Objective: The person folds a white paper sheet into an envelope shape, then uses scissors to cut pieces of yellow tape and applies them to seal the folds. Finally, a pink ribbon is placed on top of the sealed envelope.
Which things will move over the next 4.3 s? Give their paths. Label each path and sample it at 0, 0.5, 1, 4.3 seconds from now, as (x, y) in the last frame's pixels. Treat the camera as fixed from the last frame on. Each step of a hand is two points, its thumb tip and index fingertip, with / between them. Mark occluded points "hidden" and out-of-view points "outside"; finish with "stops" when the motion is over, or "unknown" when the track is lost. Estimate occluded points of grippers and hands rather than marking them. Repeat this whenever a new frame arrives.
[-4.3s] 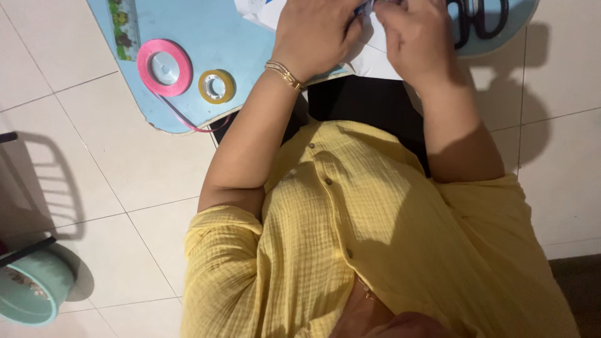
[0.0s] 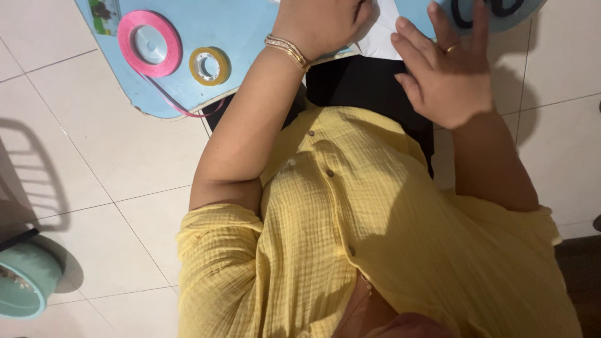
folded white paper: hidden (376, 28) (369, 31) (330, 6)
right hand: (405, 72)/(403, 49) (411, 53)/(399, 37) (403, 47)/(399, 52) outside

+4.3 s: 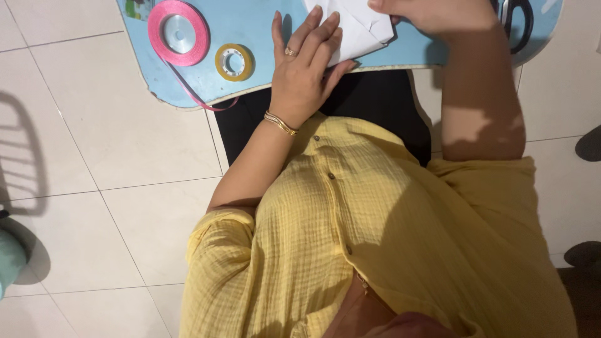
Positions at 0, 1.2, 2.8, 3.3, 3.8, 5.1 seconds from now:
folded white paper: (353, 21) (344, 23) (342, 31) (336, 29) (332, 28) (344, 17)
left hand: (352, 62)/(340, 31) (345, 43)/(329, 45) (334, 15)/(323, 17) unknown
right hand: (381, 4)/(394, 1) (354, 20)/(382, 32) (355, 20)/(361, 4) (355, 22)/(361, 17) (358, 20)/(342, 13) (368, 23)/outside

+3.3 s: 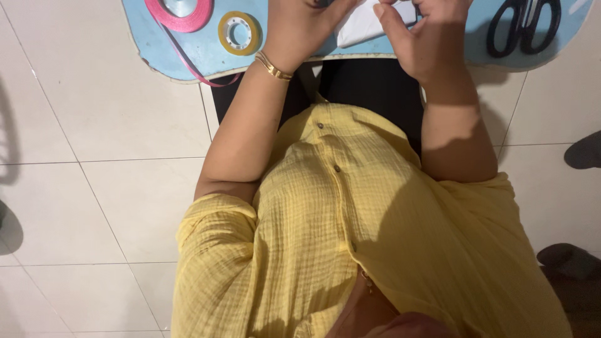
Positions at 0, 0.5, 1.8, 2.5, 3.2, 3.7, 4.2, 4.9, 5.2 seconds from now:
folded white paper: (362, 19) (358, 17) (375, 7) (389, 1) outside outside (370, 10) (378, 15) (376, 15)
yellow tape roll: (239, 33) (239, 33) (239, 33) (239, 33) (239, 33) (239, 25) (410, 16) (408, 47) (400, 47)
right hand: (383, 14)/(392, 9) (388, 12)/(372, 2) (400, 17)/outside outside (252, 12)/outside (254, 9)/outside outside (406, 43)/(386, 60) (397, 45)/(378, 73)

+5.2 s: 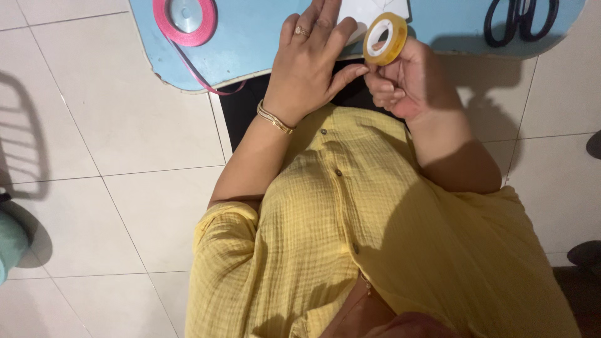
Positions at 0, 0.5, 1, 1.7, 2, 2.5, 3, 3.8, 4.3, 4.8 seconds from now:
folded white paper: (364, 9) (359, 12) (361, 11) (380, 9) (383, 11) (358, 11) (368, 10) (380, 12) stops
yellow tape roll: (385, 38) (382, 37) (369, 42) (360, 31) (362, 31) (366, 36) (369, 34) outside outside outside
left hand: (362, 66)/(350, 24) (338, 55)/(358, 31) (348, 62)/(354, 40) (345, 59)/(344, 38) (346, 57)/(348, 36) (346, 60)/(347, 41) (351, 60)/(343, 15) outside outside outside
right hand: (390, 38)/(372, 67) (385, 42)/(379, 71) (375, 41)/(383, 76) (367, 59)/(375, 19) (364, 60)/(362, 42) (372, 48)/(383, 12) (374, 28)/(389, 15) outside unknown

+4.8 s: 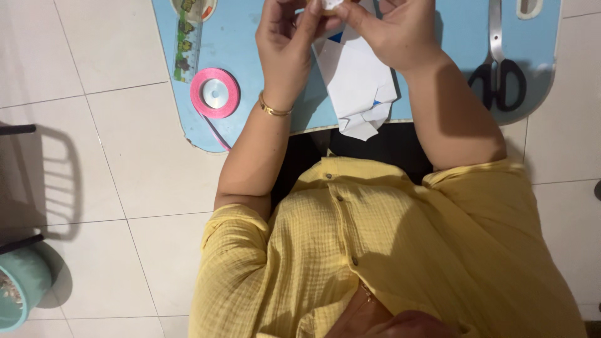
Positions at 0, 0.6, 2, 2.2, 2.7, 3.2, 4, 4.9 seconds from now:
yellow tape roll: (332, 4) (335, 13) (334, 17) (331, 18) (329, 15) (333, 17) (329, 16) (338, 21)
left hand: (314, 9)/outside (323, 21)/outside (322, 17)/(325, 13) (323, 17)/(323, 14) (323, 16)/(322, 17) (323, 18)/(319, 12) (319, 18)/(314, 11) (332, 25)/(323, 6)
right hand: (341, 13)/(345, 1) (352, 8)/outside unknown

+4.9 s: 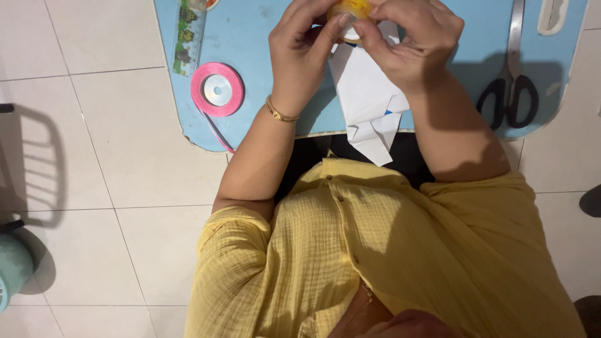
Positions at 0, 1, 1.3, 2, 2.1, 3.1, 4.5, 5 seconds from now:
left hand: (345, 21)/outside (344, 18)/(337, 7) (348, 22)/(339, 7) (339, 15)/(331, 2) (338, 16)/outside (331, 10)/outside (346, 23)/outside (345, 22)/outside
right hand: (361, 17)/(375, 12) (366, 17)/(364, 1) (374, 22)/(370, 5) (364, 19)/(374, 4) (365, 17)/(377, 5) (366, 18)/(381, 5) (362, 31)/(384, 21) (360, 34)/(388, 20)

